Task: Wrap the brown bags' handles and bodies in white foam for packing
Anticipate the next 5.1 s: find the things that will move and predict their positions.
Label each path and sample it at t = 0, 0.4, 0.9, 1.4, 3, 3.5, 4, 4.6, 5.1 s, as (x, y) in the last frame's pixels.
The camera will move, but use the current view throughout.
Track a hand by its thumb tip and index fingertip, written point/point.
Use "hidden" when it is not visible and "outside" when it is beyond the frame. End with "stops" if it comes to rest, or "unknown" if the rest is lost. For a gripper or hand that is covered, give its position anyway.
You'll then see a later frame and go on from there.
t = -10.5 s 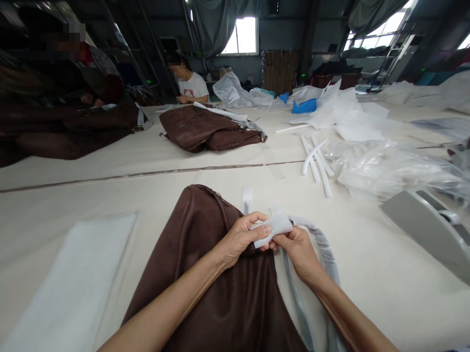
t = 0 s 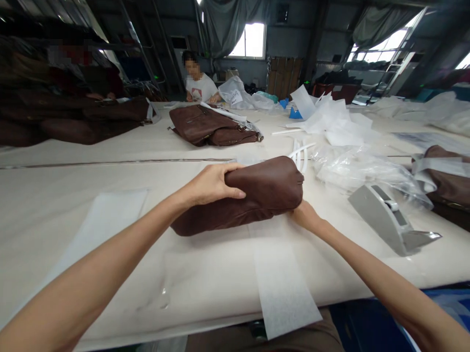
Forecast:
brown leather handbag: (242, 198) (255, 205) (258, 218) (266, 214) (258, 209) (261, 211) stops
wide white foam sheet: (99, 230) (99, 230) (99, 230) (99, 230) (99, 230) (56, 276) (68, 280) (69, 276) (79, 271)
left hand: (245, 195)/(251, 174) (269, 217)/(273, 186) (245, 238)/(243, 218) (235, 231)/(239, 227) (207, 260)/(218, 250) (119, 250)/(108, 252) (109, 244)/(102, 245) (120, 254)/(107, 251) (83, 248)/(79, 250)

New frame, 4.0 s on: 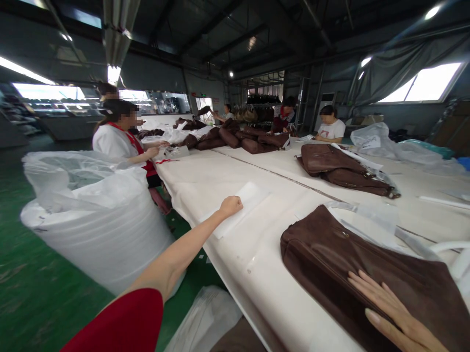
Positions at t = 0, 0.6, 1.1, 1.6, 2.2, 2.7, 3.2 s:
brown leather handbag: (363, 279) (363, 279) (363, 279) (363, 279) (356, 260) (353, 251) (352, 258)
wide white foam sheet: (234, 208) (237, 207) (237, 208) (386, 337) (362, 317) (354, 305) (371, 317)
left hand: (244, 205)/(241, 203) (245, 213)/(241, 207) (239, 199)/(236, 199) (329, 323)/(356, 338) (343, 338)/(361, 334) (341, 269)/(351, 266) (339, 266)/(348, 273)
right hand: (367, 319)/(349, 283) (367, 295)/(354, 270) (370, 294)/(356, 270) unknown

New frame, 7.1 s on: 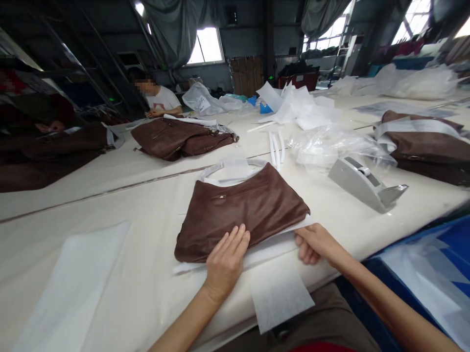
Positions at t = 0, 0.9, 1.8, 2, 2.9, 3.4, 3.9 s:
long white foam strip: (279, 293) (279, 293) (218, 150) (228, 163) (242, 214) (248, 218) (248, 222)
white foam tube: (257, 242) (178, 272) stops
left hand: (236, 245)/(249, 233) (258, 244)/(258, 216) (259, 244)/(255, 217) (257, 243)/(255, 216) (239, 237)/(247, 233) (242, 237)/(249, 236) (246, 241)/(252, 239)
right hand: (296, 230)/(301, 243) (282, 251)/(263, 250) (228, 157)/(233, 160) (243, 181)/(240, 179) (268, 219)/(245, 221) (316, 316)/(287, 288) (277, 276)/(265, 282)

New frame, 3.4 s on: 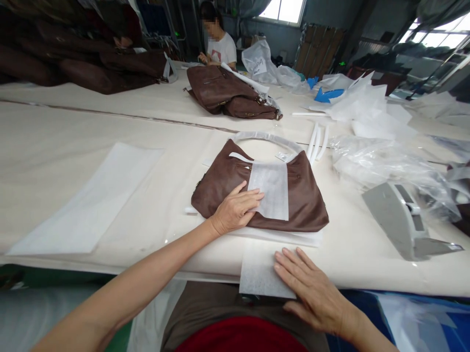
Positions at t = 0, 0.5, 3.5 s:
left hand: (252, 208)/(259, 210) (255, 213)/(261, 215) (258, 197)/(244, 206)
right hand: (290, 304)/(275, 270) (274, 256)/(260, 255) (425, 262)/(423, 276)

